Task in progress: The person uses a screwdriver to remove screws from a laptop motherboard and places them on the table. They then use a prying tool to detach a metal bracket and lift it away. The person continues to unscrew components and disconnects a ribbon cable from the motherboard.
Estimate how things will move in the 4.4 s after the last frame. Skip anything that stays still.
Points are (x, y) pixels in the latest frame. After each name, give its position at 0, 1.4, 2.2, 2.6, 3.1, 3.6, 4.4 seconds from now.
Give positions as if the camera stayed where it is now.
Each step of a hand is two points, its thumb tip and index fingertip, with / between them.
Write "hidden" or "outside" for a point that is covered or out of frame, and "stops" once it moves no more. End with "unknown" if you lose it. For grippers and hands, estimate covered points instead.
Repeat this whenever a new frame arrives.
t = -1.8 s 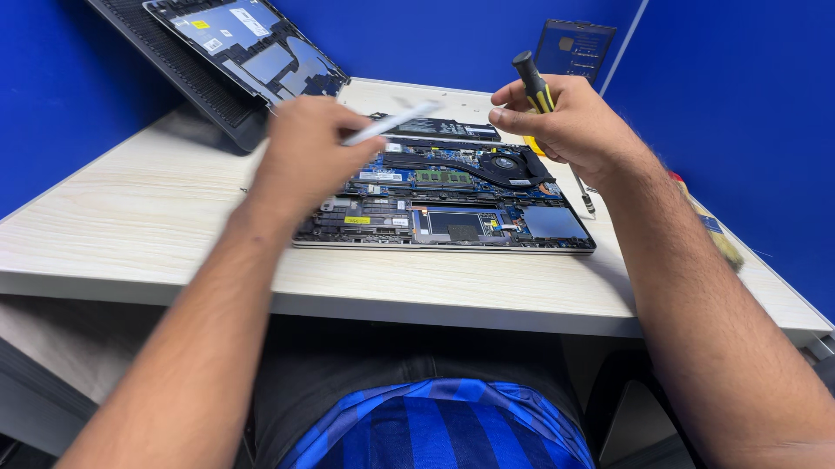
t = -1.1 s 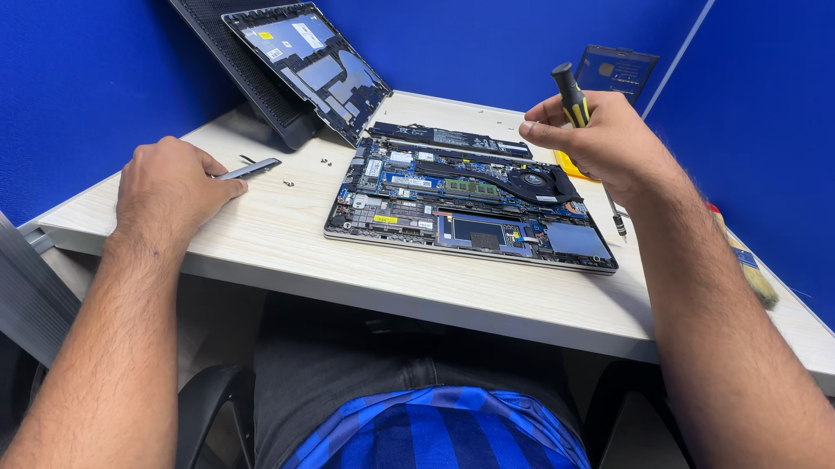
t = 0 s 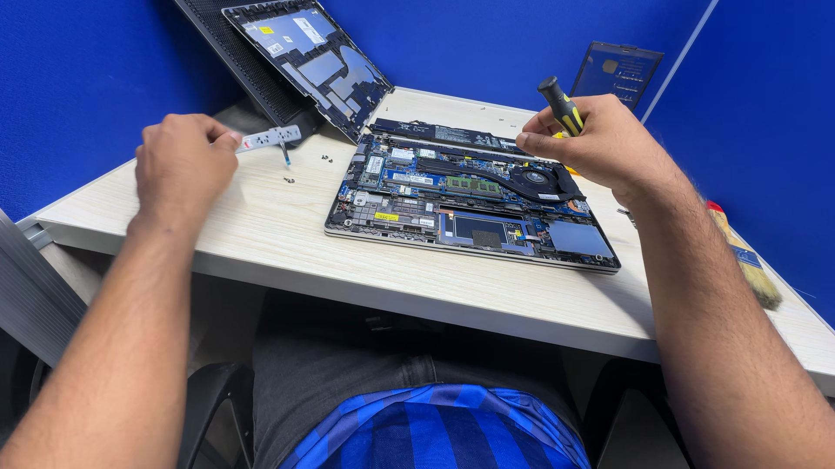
yellow and black screwdriver: (584, 146) (588, 148) (539, 89) (492, 79) (492, 85) stops
long silver metal bracket with ribbon cable: (257, 139) (270, 172) (279, 171) stops
left hand: (236, 141)/(230, 144) (252, 188)/(254, 181) (503, 150)/(516, 132) (485, 138)/(489, 137) (476, 137)/(481, 133) (477, 140)/(482, 138) (474, 142)/(479, 141)
right hand: (519, 142)/(525, 139) (522, 145)/(531, 144) (542, 43)/(534, 39) (485, 50)/(497, 47) (488, 50)/(498, 41) (489, 56)/(500, 43) (486, 57)/(502, 38)

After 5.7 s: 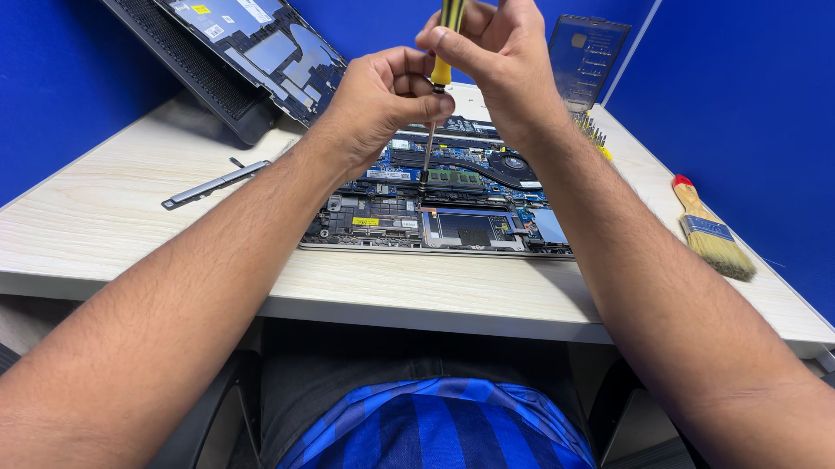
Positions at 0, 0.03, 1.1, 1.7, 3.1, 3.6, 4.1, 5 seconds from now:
yellow and black screwdriver: (441, 74) (442, 73) (439, 74) (435, 74) (484, 30) (484, 27) (487, 29) (480, 41)
tiny screw: hidden hidden hidden hidden hidden (420, 171) (248, 178) (247, 193)
left hand: (450, 99)/(446, 70) (451, 100)/(445, 71) (441, 129)/(451, 125) (437, 132)/(444, 127) (415, 178)/(413, 158) (419, 170)/(413, 163) (242, 183)/(247, 169) (240, 195)/(248, 180)
right hand: (436, 37)/outside (437, 37)/outside (440, 38)/(439, 18) (441, 40)/(425, 29) outside outside (497, 2)/(489, 10) (487, 10)/(484, 3)

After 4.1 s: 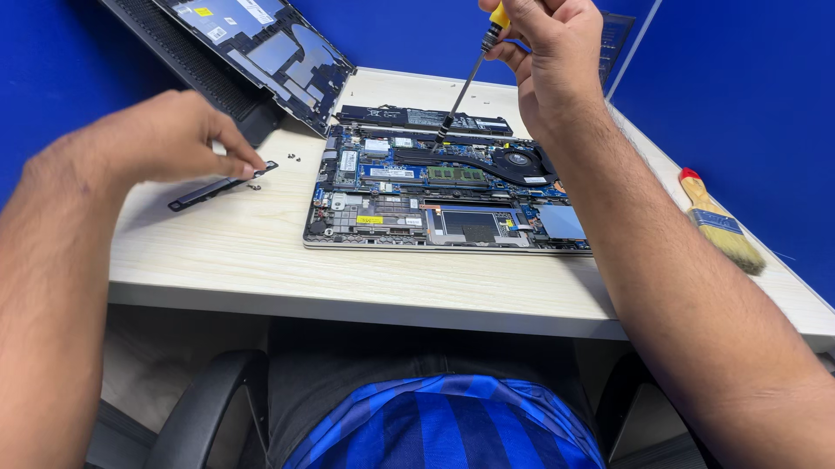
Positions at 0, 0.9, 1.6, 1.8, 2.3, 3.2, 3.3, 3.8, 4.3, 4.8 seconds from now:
yellow and black screwdriver: (498, 20) (492, 32) (467, 74) (468, 83) (472, 86) (472, 88) (471, 88) (468, 91) (477, 85) (469, 92)
left hand: (251, 176)/(255, 163) (249, 189)/(257, 173) (462, 164)/(469, 153) (466, 166)/(461, 166) (466, 172)/(464, 166) (465, 172)/(463, 168) (467, 172)/(465, 167) (468, 161)/(471, 159) (480, 91)/(494, 81) (482, 79)/(492, 75)
right hand: outside/(501, 1) (499, 0)/outside (460, 49)/outside (465, 59)/(490, 9) (463, 60)/outside (463, 59)/outside (466, 62)/outside (473, 62)/outside outside outside

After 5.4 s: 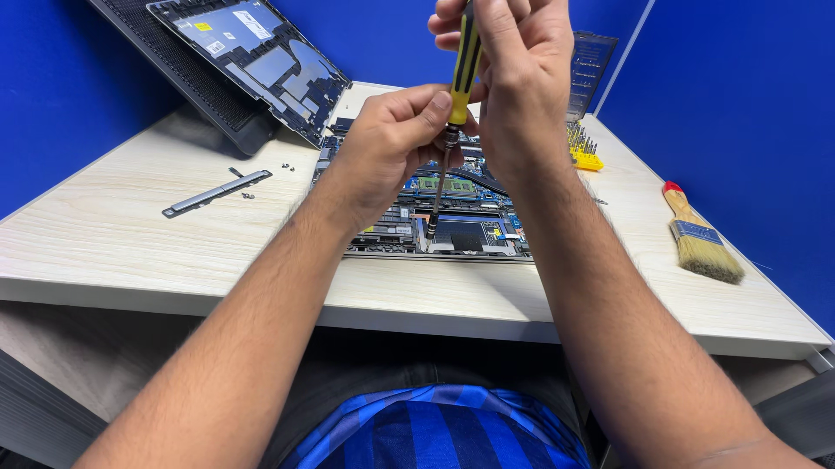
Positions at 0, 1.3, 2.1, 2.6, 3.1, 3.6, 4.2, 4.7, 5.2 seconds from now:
left hand: (445, 83)/(472, 110) (466, 126)/(461, 99) (469, 107)/(463, 94) (467, 105)/(474, 104) (475, 119)/(467, 113) (467, 149)/(460, 137) (460, 149)/(465, 132) (459, 164)/(458, 160) (459, 170)/(438, 168)
right hand: outside (463, 26)/outside (458, 29)/outside (448, 42)/(464, 21) (455, 53)/(465, 19) (456, 54)/outside (454, 48)/outside (452, 41)/outside (442, 85)/(437, 55)

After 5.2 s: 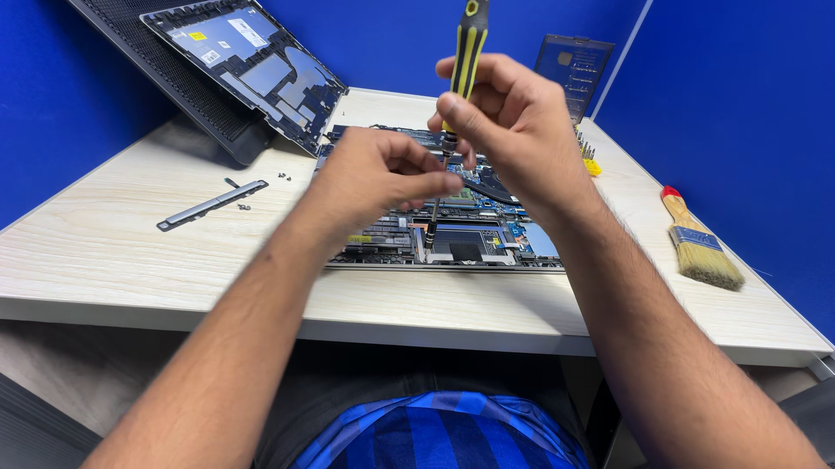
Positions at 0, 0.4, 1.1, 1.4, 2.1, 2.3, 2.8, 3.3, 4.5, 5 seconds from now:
yellow and black screwdriver: (453, 124) (473, 102) (486, 93) (486, 98) (519, 113) (520, 117) (503, 124) (502, 125) (484, 127) (498, 131)
tiny screw: hidden (420, 239) (338, 199) (255, 204) hidden hidden hidden hidden hidden hidden
left hand: (461, 187)/(439, 184) (418, 247)/(419, 226) (328, 205)/(320, 202) (254, 207)/(236, 201) (379, 189)/(375, 177) (470, 209)/(469, 200) (481, 225)/(479, 218) (475, 226)/(473, 219) (482, 136)/(505, 159) (496, 142)/(514, 154)
right hand: (444, 102)/(439, 71) (467, 79)/(467, 56) (486, 69)/(488, 50) (488, 72)/(490, 53) (506, 87)/(510, 72) (505, 89)/(510, 74) (490, 93)/(496, 83) (491, 96)/(495, 86) (486, 115)/(475, 105) (497, 61)/outside

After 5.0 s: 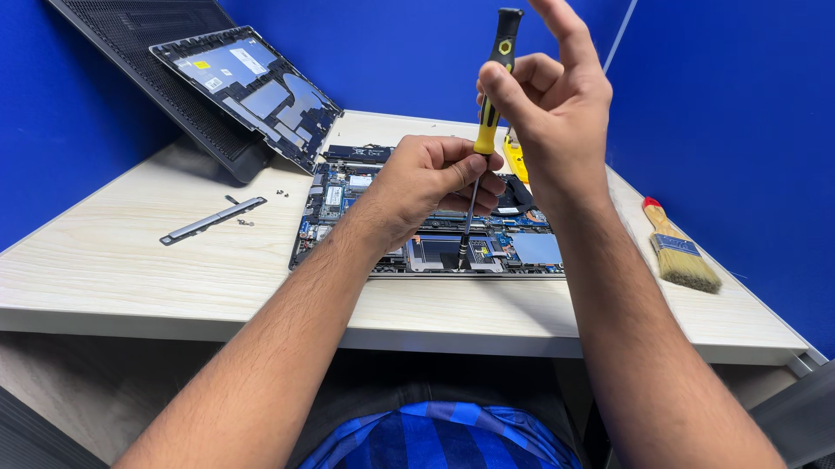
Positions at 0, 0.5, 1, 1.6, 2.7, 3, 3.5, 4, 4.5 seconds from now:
yellow and black screwdriver: (485, 141) (490, 138) (501, 137) (487, 133) (519, 101) (526, 109) (524, 112) (561, 110) (545, 141)
tiny screw: hidden hidden hidden hidden (450, 235) (248, 214) stops
left hand: (484, 151)/(501, 162) (496, 181)/(494, 180) (494, 219)/(477, 206) (488, 198)/(487, 187) (446, 240)/(439, 231) (248, 215)/(246, 205) (238, 220)/(238, 210) (405, 203)/(406, 189) (518, 227)/(513, 223)
right hand: (483, 77)/outside (487, 71)/outside (487, 80)/(498, 45) (486, 86)/(468, 77) (529, 42)/(504, 45) (533, 50)/(508, 60) (531, 56)/(506, 62) (582, 41)/(542, 89) (546, 81)/(532, 118)

